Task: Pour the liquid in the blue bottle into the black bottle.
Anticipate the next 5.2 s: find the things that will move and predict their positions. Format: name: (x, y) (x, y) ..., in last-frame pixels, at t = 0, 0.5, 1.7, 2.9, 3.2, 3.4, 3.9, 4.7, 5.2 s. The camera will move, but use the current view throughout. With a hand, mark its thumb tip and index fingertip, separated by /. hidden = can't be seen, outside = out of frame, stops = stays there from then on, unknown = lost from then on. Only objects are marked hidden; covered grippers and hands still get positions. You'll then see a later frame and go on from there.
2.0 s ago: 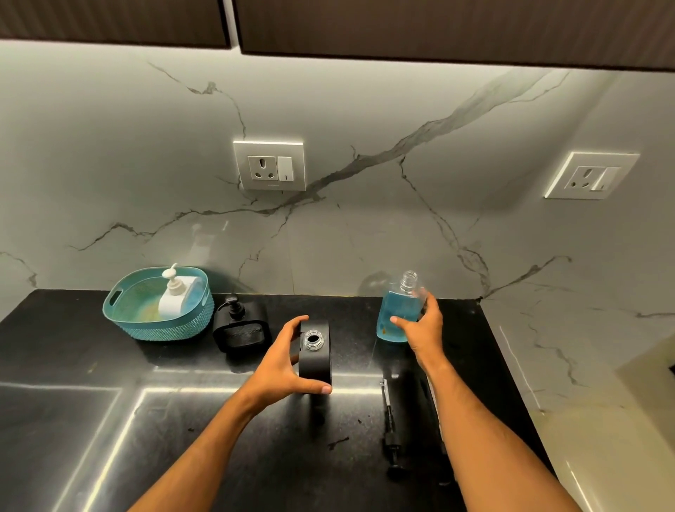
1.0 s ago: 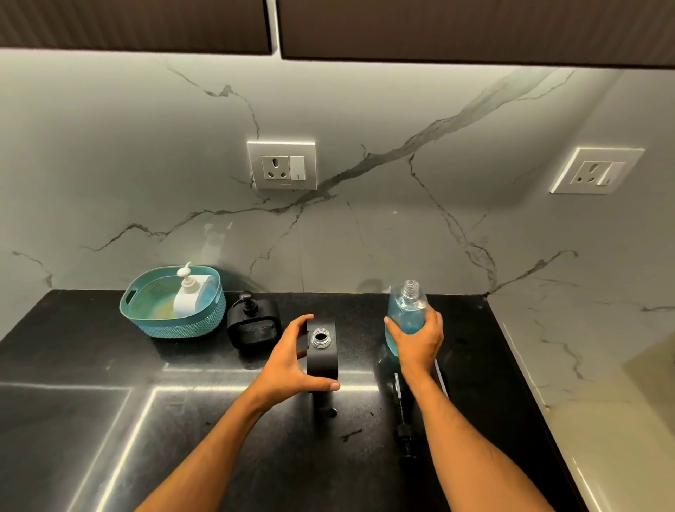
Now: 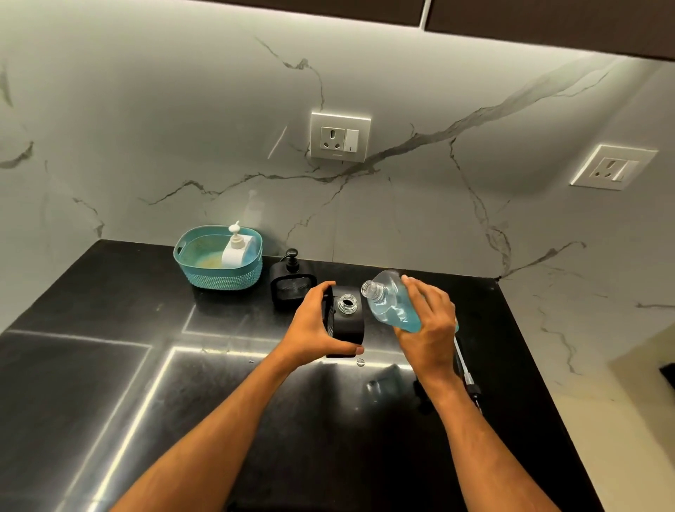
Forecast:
clear bottle of blue liquid: (401, 307) (413, 315) (424, 313) (427, 307) stops
right hand: (392, 319)/(411, 278) (400, 331)/(411, 284) (406, 331)/(410, 285) (407, 325)/(410, 280) (407, 324)/(410, 279) (407, 324)/(410, 279) (407, 322)/(410, 278) (410, 322)/(411, 277) (412, 321)/(412, 277)

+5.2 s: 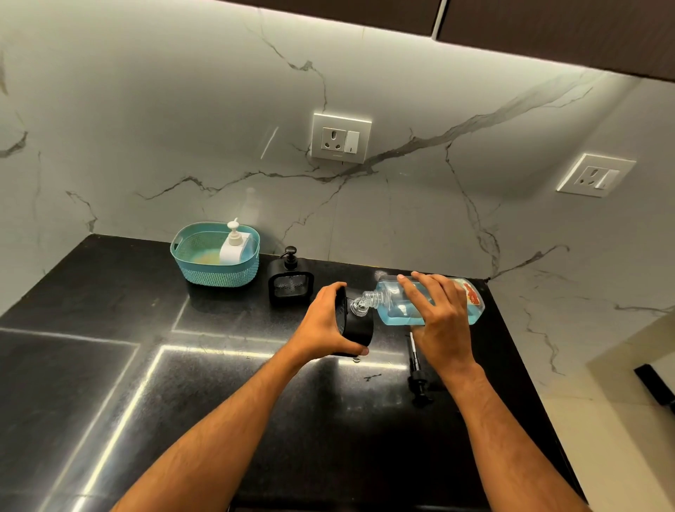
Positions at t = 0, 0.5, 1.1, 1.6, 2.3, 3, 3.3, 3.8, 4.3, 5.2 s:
clear bottle of blue liquid: (426, 302) (427, 301) (427, 302) (428, 302) (417, 309) (413, 303) (416, 296) (422, 281) (422, 270) (420, 271)
black dispenser bottle: (354, 321) (355, 320) (356, 321) (356, 322) (360, 319) (363, 314) (362, 312) (362, 303) (366, 296) (370, 292)
left hand: (368, 352)/(345, 285) (369, 352)/(346, 285) (370, 352)/(346, 286) (370, 353)/(347, 286) (375, 349)/(351, 283) (378, 341)/(354, 278) (380, 340)/(354, 278) (382, 328)/(355, 272) (384, 319)/(359, 267) (388, 313)/(364, 264)
right hand: (409, 317)/(410, 275) (410, 318)/(410, 274) (410, 318)/(411, 274) (411, 319)/(411, 275) (405, 327)/(414, 280) (399, 324)/(421, 282) (396, 310)/(422, 274) (404, 288)/(432, 263) (418, 277)/(436, 250) (424, 282)/(427, 249)

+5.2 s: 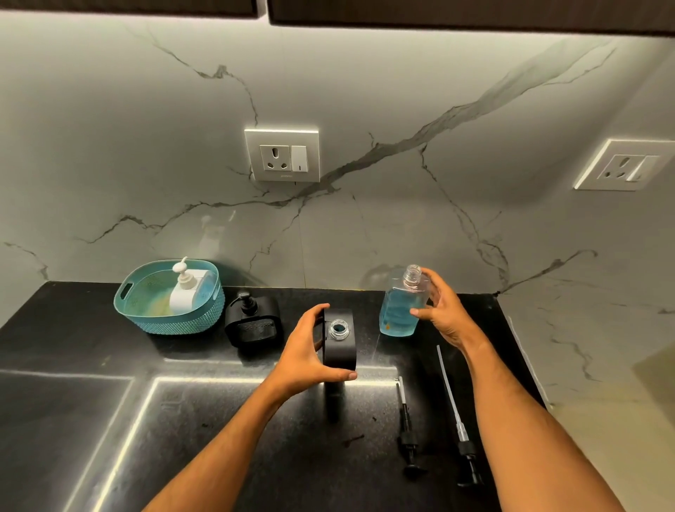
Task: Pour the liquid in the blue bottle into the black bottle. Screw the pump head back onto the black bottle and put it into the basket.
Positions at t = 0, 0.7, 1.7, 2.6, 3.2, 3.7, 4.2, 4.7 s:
black dispenser bottle: (337, 344) (340, 356) (325, 419) (312, 411) (318, 412) (320, 410) (320, 406) (317, 404)
black pump head with short tube: (407, 436) (407, 436) (410, 430) (369, 369) (337, 377) (329, 380) (326, 379) (324, 375)
left hand: (358, 374)/(331, 304) (361, 389)/(334, 314) (342, 463)/(315, 374) (332, 453)/(303, 366) (338, 449)/(308, 363) (342, 451)/(314, 363) (340, 444)/(312, 359) (338, 441)/(310, 358)
right hand: (411, 316)/(413, 274) (422, 308)/(444, 277) (398, 444)/(413, 428) (347, 389)/(363, 365) (322, 404)/(324, 379) (311, 404)/(320, 379) (308, 411)/(326, 346) (316, 410)/(324, 350)

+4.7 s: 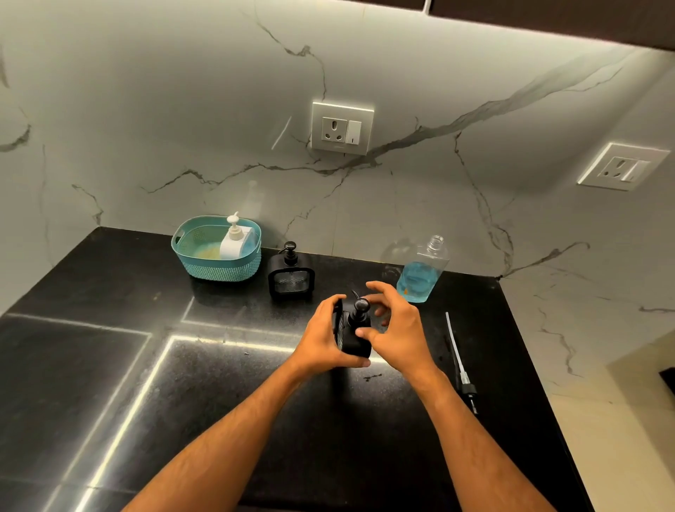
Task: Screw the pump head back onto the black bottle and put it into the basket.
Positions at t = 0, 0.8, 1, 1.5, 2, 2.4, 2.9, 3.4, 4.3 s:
black dispenser bottle: (353, 334) (350, 331) (348, 331) (347, 329) (348, 329) (345, 327) (347, 324) (347, 328) (342, 322)
black pump head with short tube: (360, 312) (357, 311) (354, 308) (354, 304) (353, 304) (349, 300) (354, 300) (351, 301) (345, 298)
left hand: (371, 361)/(348, 299) (369, 361)/(347, 296) (366, 360)/(345, 296) (363, 357)/(343, 295) (363, 355)/(345, 294) (361, 353)/(344, 294) (363, 351)/(342, 290) (362, 355)/(348, 293) (358, 351)/(340, 288)
right hand: (356, 334)/(367, 286) (352, 328)/(365, 285) (346, 325)/(364, 285) (342, 323)/(358, 297) (344, 322)/(347, 294) (341, 318)/(348, 290) (337, 316)/(353, 292) (347, 319)/(344, 293) (333, 316)/(349, 280)

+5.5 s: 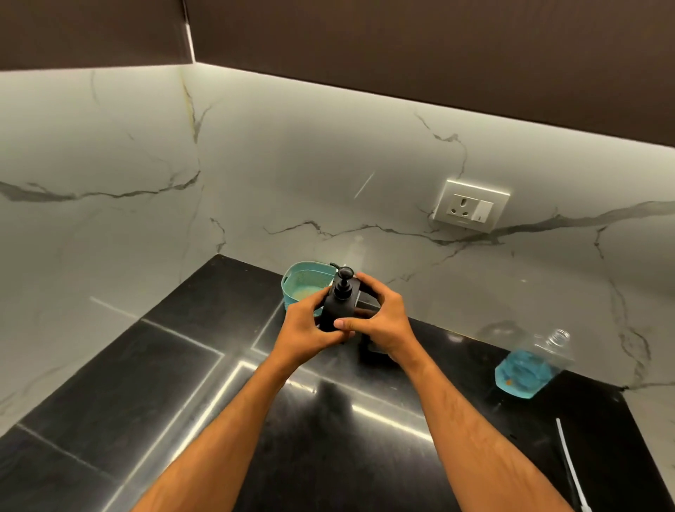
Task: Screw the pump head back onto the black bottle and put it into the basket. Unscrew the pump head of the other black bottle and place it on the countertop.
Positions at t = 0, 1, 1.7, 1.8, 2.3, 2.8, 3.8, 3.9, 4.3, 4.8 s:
black dispenser bottle: (339, 306) (317, 266) (319, 286) (320, 286) (322, 295) (323, 293) (324, 290) (324, 288) (321, 292) (321, 292)
black pump head with short tube: (343, 282) (319, 245) (322, 270) (323, 269) (324, 278) (325, 276) stops
left hand: (351, 331)/(345, 289) (322, 281)/(316, 259) (322, 307)/(312, 285) (324, 309)/(314, 287) (322, 298)/(311, 286) (322, 297)/(314, 284) (324, 302)/(314, 283) (323, 301)/(314, 281) (342, 303)/(332, 280) (394, 333)/(377, 298)
right hand: (336, 323)/(358, 277) (318, 277)/(324, 253) (320, 299)/(322, 285) (325, 299)/(324, 285) (330, 306)/(345, 287) (339, 304)/(348, 280) (341, 307)/(341, 293) (341, 305)/(341, 289) (359, 302)/(357, 292) (421, 341)/(421, 329)

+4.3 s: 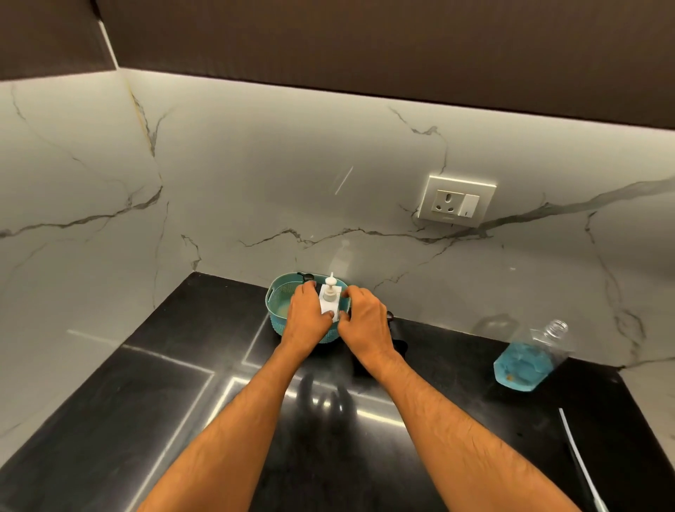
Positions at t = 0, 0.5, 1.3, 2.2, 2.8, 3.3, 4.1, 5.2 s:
black dispenser bottle with pump: (392, 336) (392, 336) (392, 336) (397, 343) (433, 386) (447, 403) (439, 400) (440, 402)
left hand: (330, 315)/(317, 292) (388, 344)/(367, 308) (383, 362)/(362, 325) (388, 352)/(378, 329) (429, 400)/(417, 366) (448, 416)/(443, 385) (435, 414)/(433, 376) (442, 417)/(438, 378)
right hand: (348, 315)/(345, 304) (417, 352)/(416, 339) (405, 370)/(417, 335) (411, 352)/(414, 323) (447, 388)/(456, 359) (448, 384)/(468, 380) (448, 389)/(479, 332) (455, 392)/(470, 374)

